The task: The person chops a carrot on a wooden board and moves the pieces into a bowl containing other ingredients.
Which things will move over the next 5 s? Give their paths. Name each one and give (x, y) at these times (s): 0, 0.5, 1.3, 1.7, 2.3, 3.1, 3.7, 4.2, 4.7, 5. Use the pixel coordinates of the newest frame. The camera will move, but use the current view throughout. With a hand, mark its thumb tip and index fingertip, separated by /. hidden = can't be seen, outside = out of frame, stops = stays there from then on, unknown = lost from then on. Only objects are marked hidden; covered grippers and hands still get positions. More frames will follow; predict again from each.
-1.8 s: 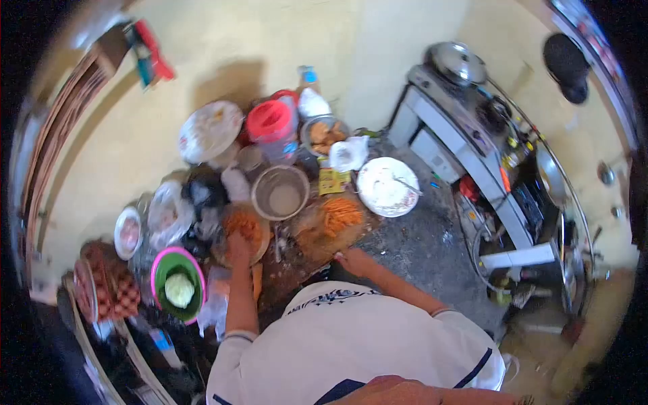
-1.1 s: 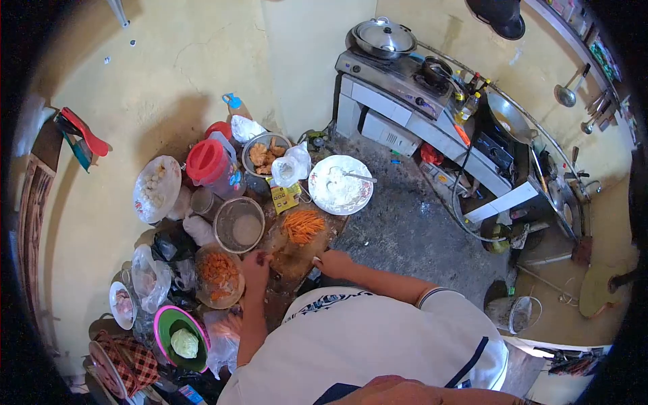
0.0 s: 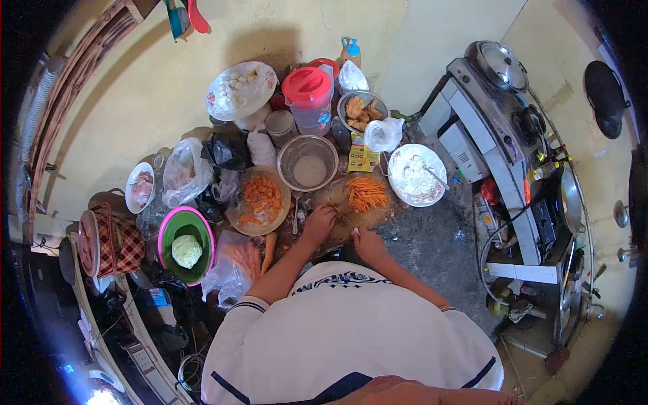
left hand: (335, 219)/(335, 214) (334, 219)/(335, 214) (333, 220)/(333, 215) (332, 225)/(334, 216) (333, 227)/(334, 217) (332, 230)/(333, 219) (332, 229)/(333, 220) (333, 232)/(334, 219) (343, 228)/(347, 212) (283, 223)/(282, 212)

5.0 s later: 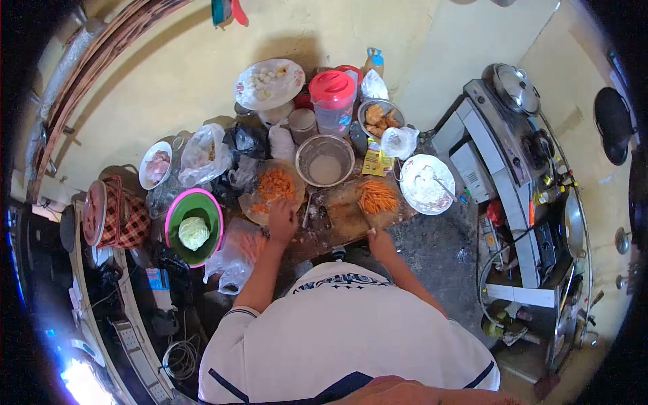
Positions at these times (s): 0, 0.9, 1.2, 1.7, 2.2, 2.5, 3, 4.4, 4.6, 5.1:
kitchen knife: (366, 219) (363, 233) (364, 229) (370, 221) (360, 224) (358, 223) stops
left hand: (295, 214)/(295, 203) (276, 197)/(268, 200) (263, 196)/(257, 194) (344, 219)/(345, 213) stops

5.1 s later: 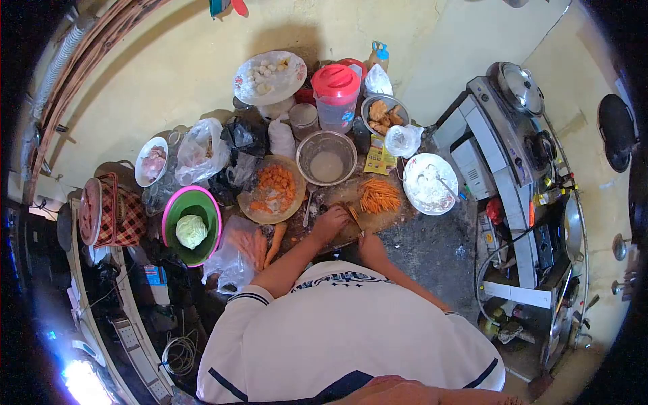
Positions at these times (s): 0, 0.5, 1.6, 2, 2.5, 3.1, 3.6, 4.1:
kitchen knife: (356, 222) (352, 222) (358, 229) (359, 222) (373, 219) (369, 223) (380, 227) (363, 221)
left hand: (347, 225)/(347, 218) (344, 222)/(344, 217) (259, 207)/(258, 198) (258, 209)/(258, 201) (284, 201)/(283, 198) (348, 216)/(349, 205) (350, 206)/(351, 198) (348, 224)/(349, 218)
right hand: (360, 236)/(366, 236) (358, 235)/(365, 236) (363, 241)/(370, 238) (364, 231)/(372, 230) (377, 230)/(384, 233) (380, 233)/(384, 238) (392, 237)/(393, 244) (369, 231)/(373, 235)

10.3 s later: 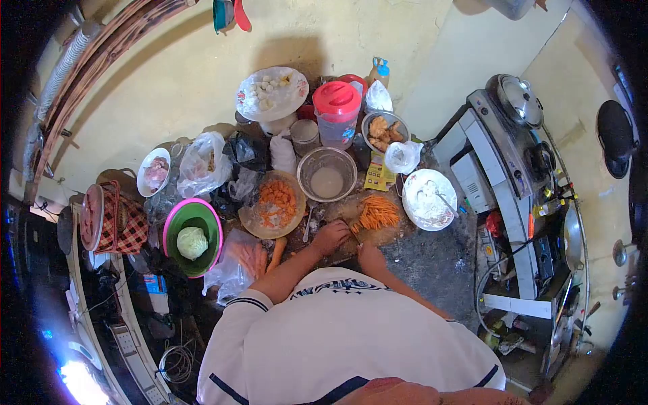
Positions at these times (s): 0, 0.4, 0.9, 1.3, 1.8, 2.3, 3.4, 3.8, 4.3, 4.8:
kitchen knife: (354, 236) (355, 236) (355, 236) (352, 234) (350, 235) (351, 235) (349, 236) (349, 235) (378, 229) (406, 235)
left hand: (347, 239)/(348, 233) (347, 238)/(348, 233) (347, 238)/(348, 233) (346, 239)/(348, 233) (346, 238)/(346, 233) (345, 238)/(345, 232) (344, 239)/(344, 234) (345, 239)/(344, 234) (363, 235)/(363, 214) (385, 220)/(378, 195)
right hand: (359, 247)/(366, 250) (359, 246)/(365, 251) (360, 246)/(366, 250) (357, 247)/(364, 249) (355, 247)/(362, 252) (354, 248)/(362, 252) (354, 249)/(361, 252) (355, 249)/(362, 251) (389, 242)/(395, 244) (414, 246)/(418, 251)

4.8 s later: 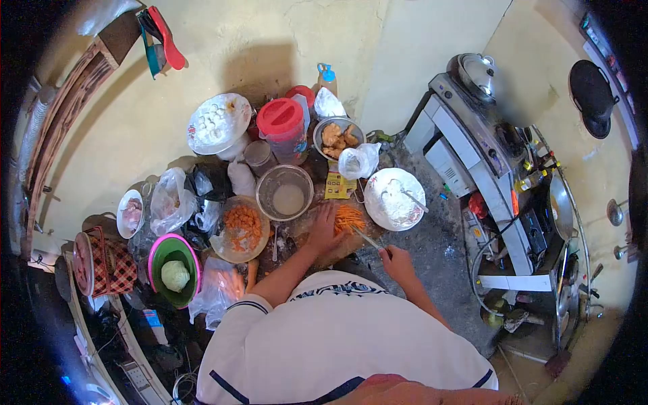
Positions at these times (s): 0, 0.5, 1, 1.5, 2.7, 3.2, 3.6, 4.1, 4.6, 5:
kitchen knife: (371, 241) (349, 240) (326, 260) (321, 258) (325, 254) (323, 252) stops
left hand: (347, 229)/(337, 206) (305, 242)/(304, 228) (236, 226)/(229, 216) (233, 218)/(226, 211) (311, 255)/(312, 249) (310, 258)/(311, 251) (310, 258)/(312, 252) (308, 260)/(310, 251) stops
right hand: (380, 251)/(386, 256) (360, 243)/(365, 249) (329, 263)/(338, 262) (334, 263)/(343, 263) (332, 263)/(341, 263) (331, 264)/(338, 266) (328, 262)/(336, 262) stops

